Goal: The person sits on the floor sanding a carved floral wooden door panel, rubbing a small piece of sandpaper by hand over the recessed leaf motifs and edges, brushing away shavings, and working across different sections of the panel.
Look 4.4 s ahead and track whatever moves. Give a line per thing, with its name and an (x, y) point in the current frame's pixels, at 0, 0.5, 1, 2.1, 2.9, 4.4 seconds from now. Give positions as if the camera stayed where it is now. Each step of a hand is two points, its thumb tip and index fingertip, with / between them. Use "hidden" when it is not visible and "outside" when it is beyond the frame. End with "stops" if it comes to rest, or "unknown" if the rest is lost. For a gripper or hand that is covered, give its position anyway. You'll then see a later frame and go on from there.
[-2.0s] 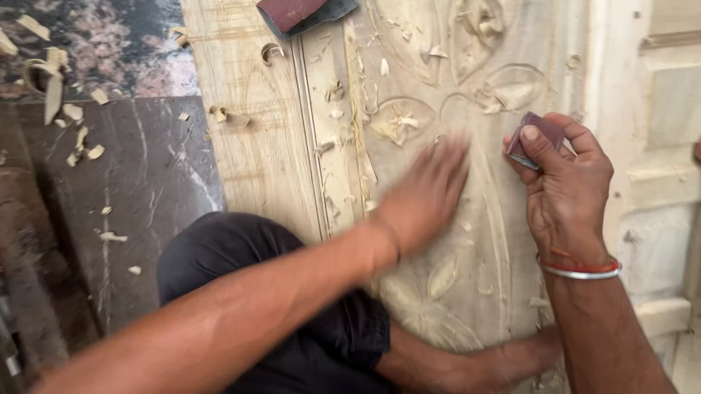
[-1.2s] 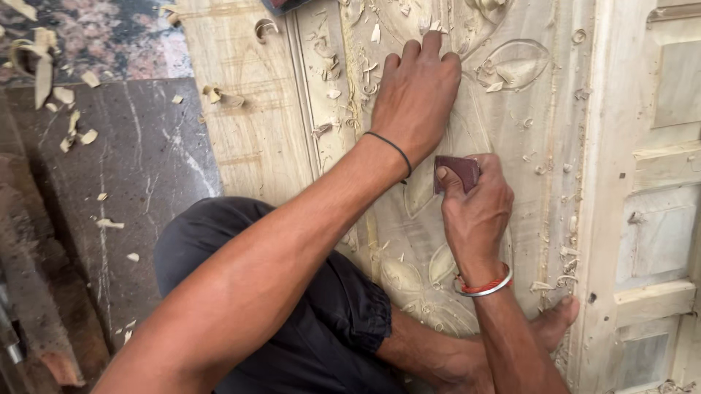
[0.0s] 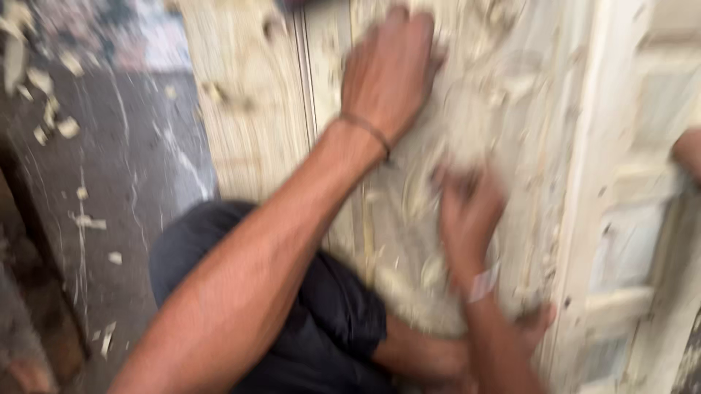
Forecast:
small folded maroon sandpaper piece: (455, 182) (463, 148) (432, 199) (433, 189) (435, 187) (445, 182)
left hand: (451, 47)/(432, 36) (453, 61)/(442, 35) (435, 93)/(424, 82) (442, 68)/(439, 32) (442, 61)/(433, 35) (456, 53)/(438, 32)
right hand: (447, 169)/(455, 186) (445, 157)/(447, 167) (435, 176)/(442, 191) (424, 176)/(433, 182) (428, 176)/(433, 182) (441, 163)/(463, 174)

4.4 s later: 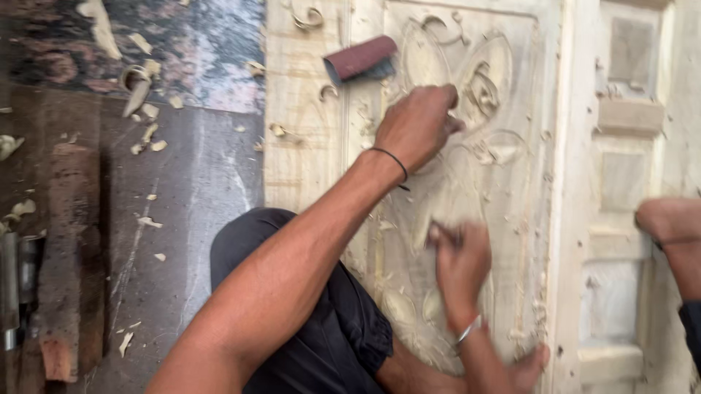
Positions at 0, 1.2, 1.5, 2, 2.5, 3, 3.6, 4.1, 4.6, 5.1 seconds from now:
small folded maroon sandpaper piece: (442, 233) (441, 206) (445, 191) (418, 242) (430, 187) (408, 224) (390, 196) (393, 208) (390, 202) (384, 206)
left hand: (452, 128)/(439, 114) (457, 137)/(445, 118) (453, 144)/(443, 123) (444, 147)/(434, 127) (428, 149)/(420, 134) (419, 232)/(402, 214) (392, 203)/(398, 192) (418, 209)/(396, 210) (393, 204)/(390, 196) (393, 202)/(382, 202)
right hand: (439, 216)/(459, 228) (435, 211)/(447, 223) (440, 211)/(450, 220) (418, 216)/(432, 229) (424, 203)/(434, 210) (416, 228)/(418, 219) (468, 216)/(463, 210) (470, 222)/(465, 221) (469, 223)/(464, 222) (468, 227)/(464, 226)

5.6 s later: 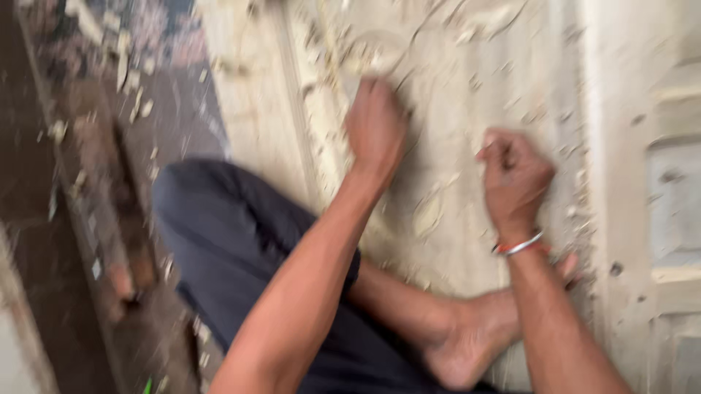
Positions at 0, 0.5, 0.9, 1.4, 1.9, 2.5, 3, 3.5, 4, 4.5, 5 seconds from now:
small folded maroon sandpaper piece: (399, 109) (390, 125) (387, 133) (398, 105) (407, 81) (395, 116) (409, 88) (389, 129) (388, 141) (399, 115) (386, 151)
left hand: (394, 114)/(384, 113) (388, 110)/(381, 112) (390, 109)/(383, 109) (394, 97)/(387, 93) (388, 85)/(387, 83) (397, 104)/(389, 101) (388, 97)/(390, 91) (389, 119)/(384, 110) (394, 128)/(382, 130) (385, 120)/(383, 120) (393, 133)/(382, 130)

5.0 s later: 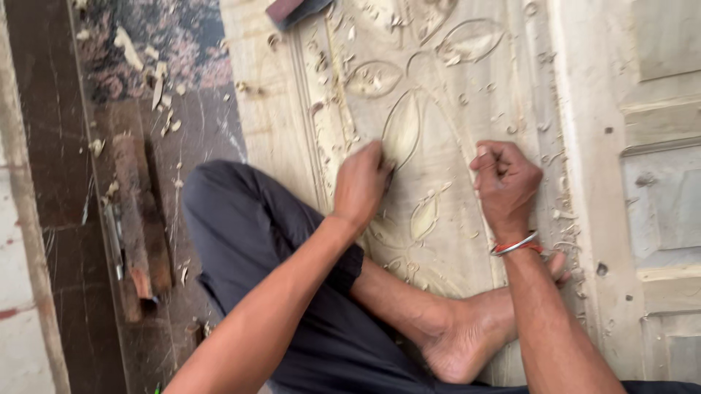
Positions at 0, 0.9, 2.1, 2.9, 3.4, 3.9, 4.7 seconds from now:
small folded maroon sandpaper piece: (387, 167) (379, 150) (389, 136) (394, 131) (406, 96) (412, 144) (411, 149)
left hand: (393, 151)/(383, 149) (378, 138)/(368, 142) (390, 123)/(378, 123) (395, 114)/(387, 110) (402, 108)/(386, 109) (407, 125)/(398, 121) (410, 124)/(401, 118)

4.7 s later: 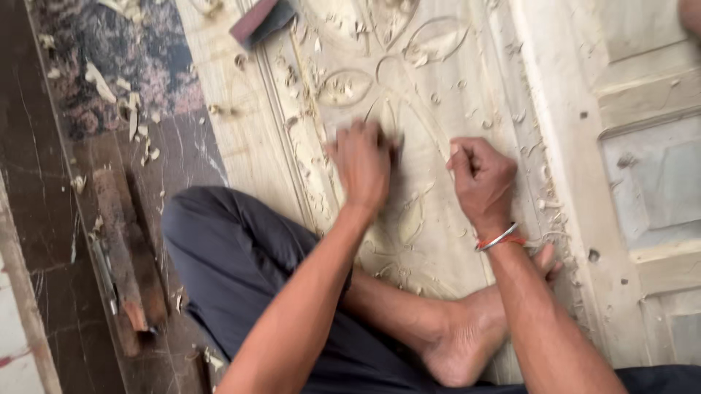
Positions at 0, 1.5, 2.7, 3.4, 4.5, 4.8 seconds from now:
small folded maroon sandpaper piece: (392, 151) (400, 130) (388, 156) (385, 149) (387, 116) (383, 151)
left hand: (387, 126)/(378, 122) (388, 119)/(383, 120) (390, 136)/(377, 134) (381, 146)/(369, 144) (374, 116)/(369, 111) (376, 134)/(372, 128)

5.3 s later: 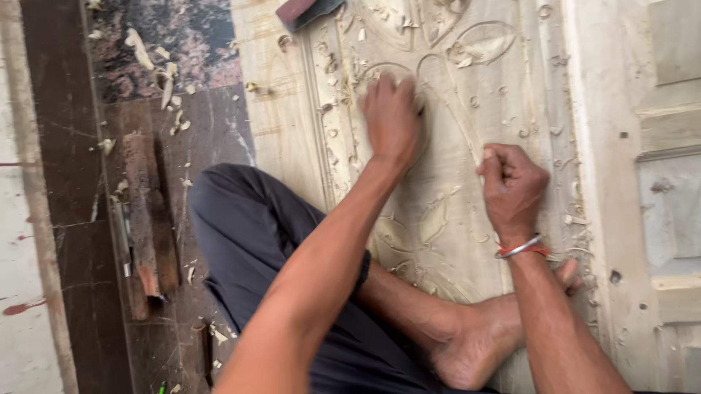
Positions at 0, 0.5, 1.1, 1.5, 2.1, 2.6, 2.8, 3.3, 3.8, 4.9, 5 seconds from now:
small folded maroon sandpaper piece: (418, 106) (416, 108) (398, 164) (397, 167) (406, 141) (400, 164) (412, 136) (422, 105) (418, 113) (392, 182) (409, 206)
left hand: (407, 113)/(408, 99) (407, 114)/(404, 107) (398, 145)/(395, 141) (396, 152)/(395, 145) (396, 145)/(396, 138) (401, 151)/(394, 150) (407, 121)/(407, 116) (416, 106)/(410, 102) (408, 104)/(408, 98) (390, 177)/(382, 182) (414, 205)/(399, 202)

